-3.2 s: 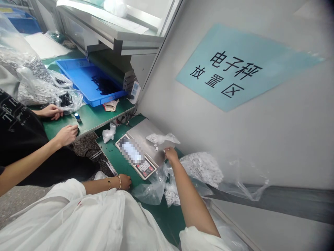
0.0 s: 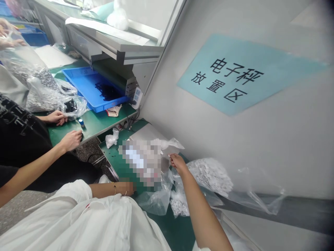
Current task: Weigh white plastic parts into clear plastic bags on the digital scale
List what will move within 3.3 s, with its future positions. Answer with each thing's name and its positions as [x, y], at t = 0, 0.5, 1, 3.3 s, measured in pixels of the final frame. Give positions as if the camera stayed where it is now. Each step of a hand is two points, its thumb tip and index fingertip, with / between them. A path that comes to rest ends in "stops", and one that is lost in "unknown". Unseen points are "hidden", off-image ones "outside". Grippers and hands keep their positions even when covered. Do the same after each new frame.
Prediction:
left hand: [79, 132]/[78, 133] [95, 136]/[96, 134] [103, 131]/[105, 129] [140, 197]/[132, 196]
right hand: [169, 155]/[169, 155] [167, 153]/[166, 154] [171, 154]/[169, 154] [165, 159]/[161, 152]

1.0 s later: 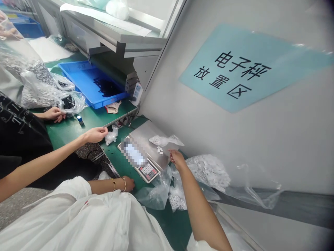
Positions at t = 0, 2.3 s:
left hand: [102, 128]/[103, 126] [139, 192]/[131, 192]
right hand: [170, 151]/[168, 150] [164, 155]/[160, 149]

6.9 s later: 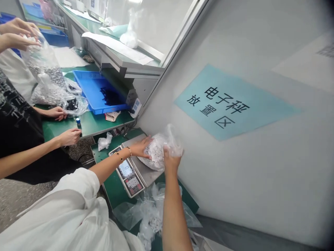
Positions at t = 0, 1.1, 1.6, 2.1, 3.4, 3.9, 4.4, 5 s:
large clear bag of white parts: [159, 150] [156, 148] [156, 148] [153, 150] [155, 147] [155, 147] [155, 147] [156, 144]
left hand: [151, 160]/[153, 139] [113, 153]/[114, 151] [103, 166]/[102, 164] [107, 171]/[101, 169] [153, 139]/[153, 134] [154, 140]/[152, 134] [155, 139]/[154, 136] [151, 140]/[152, 138]
right hand: [167, 148]/[177, 143] [164, 152]/[169, 145] [164, 149]/[167, 147] [153, 153]/[155, 147] [162, 155]/[170, 147] [161, 156]/[171, 148] [161, 154]/[169, 147] [158, 155]/[164, 149]

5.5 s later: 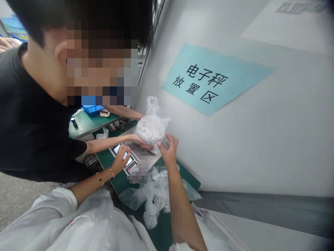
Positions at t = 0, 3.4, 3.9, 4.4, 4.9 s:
empty clear plastic bag: [135, 196] [135, 196] [135, 196] [142, 190] [139, 199]
left hand: [129, 153]/[131, 153] [112, 179]/[112, 184] unknown
right hand: [159, 143]/[165, 134] [168, 234]/[164, 236] [188, 201]/[191, 198] [192, 210]/[195, 207] [150, 197]/[149, 188]

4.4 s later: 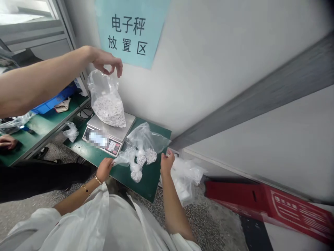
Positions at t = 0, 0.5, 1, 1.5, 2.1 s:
empty clear plastic bag: [123, 158] [111, 164] [118, 153] [123, 162] [112, 146]
left hand: [113, 164]/[114, 165] [93, 142]/[92, 147] [80, 148]/[80, 152] [119, 153]/[107, 160] [89, 134]/[88, 137]
right hand: [162, 153]/[166, 150] [125, 159]/[125, 154] [146, 144]/[154, 137] [128, 152]/[126, 157] [139, 141]/[138, 142]

